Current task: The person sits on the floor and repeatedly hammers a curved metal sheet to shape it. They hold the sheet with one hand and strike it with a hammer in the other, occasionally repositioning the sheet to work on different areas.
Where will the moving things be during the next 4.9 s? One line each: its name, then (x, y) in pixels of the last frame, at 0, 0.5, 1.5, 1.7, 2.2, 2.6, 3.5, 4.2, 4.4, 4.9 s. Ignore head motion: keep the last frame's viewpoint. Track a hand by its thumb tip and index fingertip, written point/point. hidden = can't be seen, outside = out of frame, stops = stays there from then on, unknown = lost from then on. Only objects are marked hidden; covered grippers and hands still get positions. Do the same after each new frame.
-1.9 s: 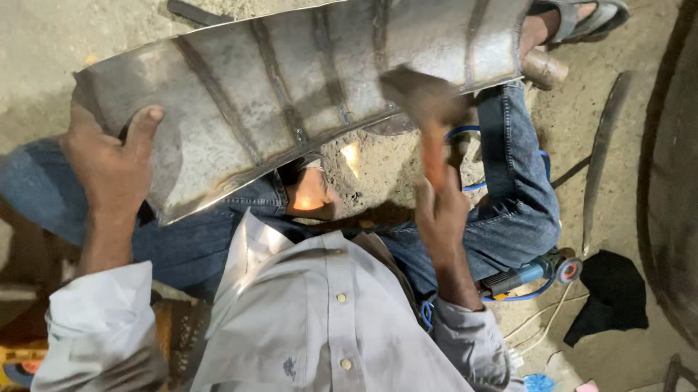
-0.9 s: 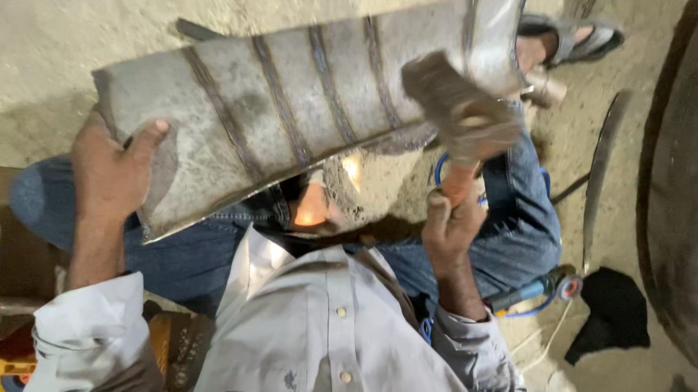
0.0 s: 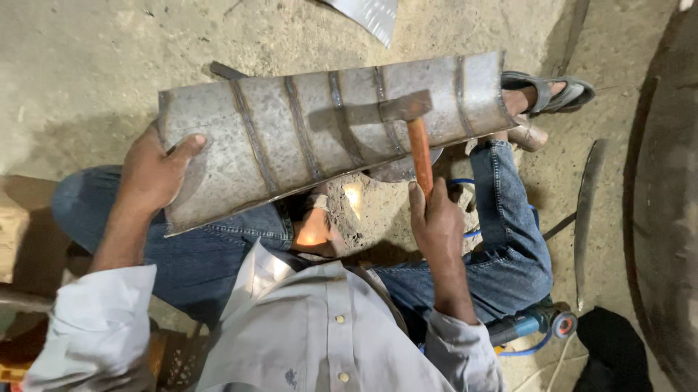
curved metal sheet with weld seams: (333, 123) (364, 20) (364, 20) (364, 20) (345, 71) (366, 86) (362, 86) (366, 86) (370, 82) (378, 82)
hammer with orange wooden handle: (418, 136) (440, 50) (436, 71) (437, 62) (438, 127) (477, 112) (551, 97) (546, 75) (504, 96) (556, 81)
left hand: (202, 137)/(186, 126) (314, 49)/outside unknown
right hand: (415, 188)/(433, 189) (425, 98)/(437, 102) (421, 118)/(434, 119) (429, 110)/(442, 108) (431, 164)/(424, 178) (469, 165)/(453, 177) (501, 159)/(495, 162) (514, 143)/(497, 150) (501, 150)/(491, 156) (508, 155)/(496, 155)

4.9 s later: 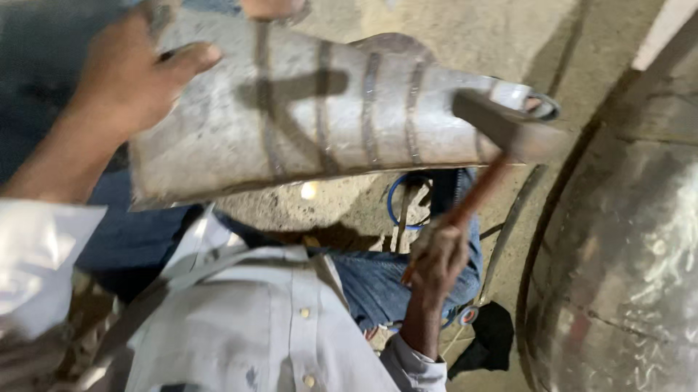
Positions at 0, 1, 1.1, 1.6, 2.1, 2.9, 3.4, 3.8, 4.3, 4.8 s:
curved metal sheet with weld seams: (324, 109) (327, 99) (329, 103) (331, 103) (335, 107) (376, 116) (376, 115) (388, 106) (387, 103) (384, 102)
hammer with orange wooden handle: (498, 167) (472, 154) (520, 176) (457, 173) (438, 153) (482, 165) (439, 185) (445, 179) (448, 150) (481, 179)
left hand: (212, 53)/(173, 28) (229, 49)/(189, 26) (228, 46)/(187, 22) (219, 53)/(181, 32) (229, 53)/(182, 20) (251, 77)/(207, 25) (251, 70)/(205, 18) (263, 70)/(208, 6) (257, 67)/outside (256, 63)/outside
right hand: (441, 230)/(431, 222) (439, 219)/(424, 217) (452, 225)/(434, 220) (433, 218)/(422, 216) (428, 220)/(419, 231) (431, 222)/(423, 220) (418, 220)/(417, 221) (424, 220)/(414, 220) (428, 213)/(418, 206) (437, 219)/(430, 212)

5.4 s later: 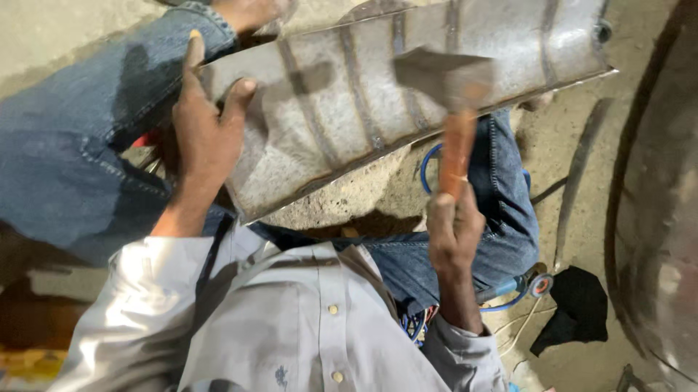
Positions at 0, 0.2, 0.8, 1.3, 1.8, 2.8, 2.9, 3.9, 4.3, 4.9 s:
curved metal sheet with weld seams: (382, 87) (385, 85) (377, 81) (366, 73) (374, 48) (382, 47) (377, 52) (379, 57) (382, 58) (394, 57)
hammer with orange wooden handle: (459, 125) (449, 159) (528, 154) (432, 139) (419, 105) (505, 154) (425, 128) (477, 210) (504, 184) (431, 152)
left hand: (255, 88)/(191, 38) (253, 85)/(194, 36) (256, 79)/(211, 43) (246, 59)/(204, 34) (240, 42)/(203, 14) (244, 34)/(209, 3) (244, 36)/outside (243, 46)/(215, 13) (252, 47)/(215, 20) (275, 44)/outside
right hand: (441, 199)/(435, 195) (439, 203)/(437, 190) (455, 209)/(448, 206) (427, 196)/(427, 197) (430, 185)/(429, 188) (442, 199)/(441, 198) (424, 199)/(430, 199) (425, 234)/(422, 227) (444, 227)/(433, 227) (421, 209)/(421, 199)

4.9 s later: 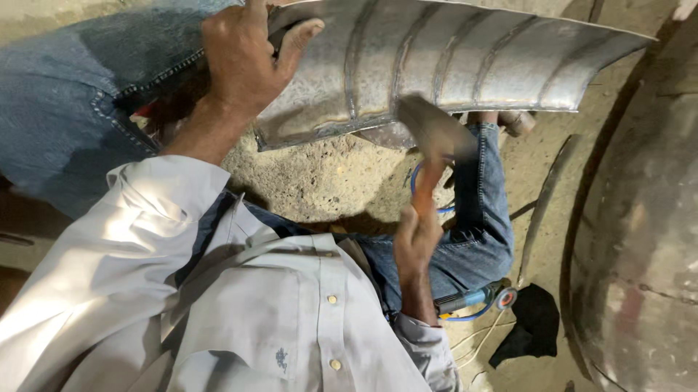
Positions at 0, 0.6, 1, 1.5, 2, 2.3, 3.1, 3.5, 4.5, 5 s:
curved metal sheet with weld seams: (420, 63) (421, 70) (422, 67) (412, 68) (408, 68) (409, 66) (396, 63) (394, 61) (373, 68) (372, 67)
hammer with orange wooden handle: (434, 159) (469, 140) (463, 151) (517, 184) (532, 230) (509, 180) (478, 155) (478, 148) (534, 240) (463, 182)
left hand: (312, 32)/outside (315, 46)/outside (301, 38)/outside (280, 37)/outside (292, 38)/outside (284, 37)/outside (263, 37)/(225, 4) (254, 36)/(217, 2) (227, 33)/(209, 6) (221, 28)/outside
right hand: (419, 210)/(418, 201) (430, 212)/(421, 206) (430, 218)/(423, 215) (451, 232)/(438, 229) (438, 227)/(434, 216) (442, 226)/(432, 223) (433, 213)/(422, 216) (437, 209)/(422, 214) (455, 246)/(438, 230) (423, 211)/(412, 215)

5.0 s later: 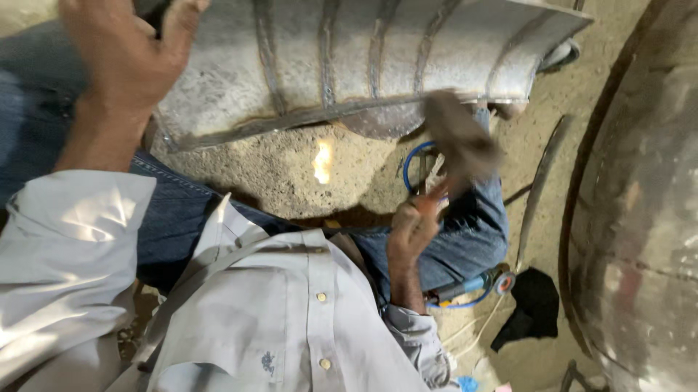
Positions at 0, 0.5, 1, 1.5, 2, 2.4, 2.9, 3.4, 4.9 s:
hammer with orange wooden handle: (453, 169) (435, 133) (449, 125) (526, 148) (497, 175) (420, 167) (447, 131) (451, 115) (452, 87)
left hand: (186, 19)/outside (204, 12)/outside (200, 4)/(154, 4) (214, 17)/outside (207, 14)/outside (214, 2)/outside (215, 20)/outside (226, 16)/outside (219, 12)/outside
right hand: (413, 201)/(403, 205) (407, 196)/(402, 203) (414, 200)/(412, 190) (437, 213)/(432, 203) (413, 209)/(416, 218) (409, 211)/(411, 206) (430, 193)/(423, 197) (424, 194)/(416, 195) (417, 174)/(415, 173)

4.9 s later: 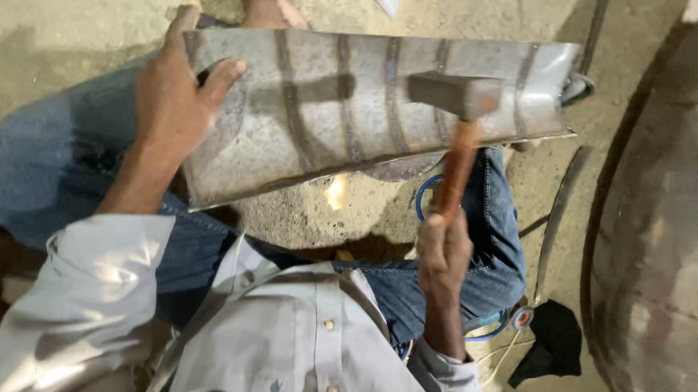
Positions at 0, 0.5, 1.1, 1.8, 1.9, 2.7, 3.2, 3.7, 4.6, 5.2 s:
curved metal sheet with weld seams: (369, 100) (347, 102) (363, 99) (379, 104) (375, 103) (376, 96) (382, 94) (378, 99) (383, 104) (397, 110)
hammer with orange wooden handle: (464, 136) (507, 155) (459, 140) (450, 162) (448, 191) (451, 165) (452, 148) (456, 182) (457, 179) (551, 310)
left hand: (239, 72)/(195, 10) (246, 64)/(209, 47) (238, 69)/(202, 38) (247, 78)/(193, 17) (240, 84)/(186, 21) (239, 74)/(189, 10) (237, 75)/(183, 8) (232, 75)/(182, 8) (245, 78)/(193, 12) (265, 79)/(224, 21)
right hand: (429, 221)/(427, 217) (446, 220)/(445, 212) (427, 226)/(423, 225) (425, 232)/(422, 229) (425, 235)/(427, 232) (436, 229)/(434, 228) (432, 228)/(431, 232) (431, 228)/(432, 228) (428, 255)/(424, 256) (458, 318)/(452, 291)

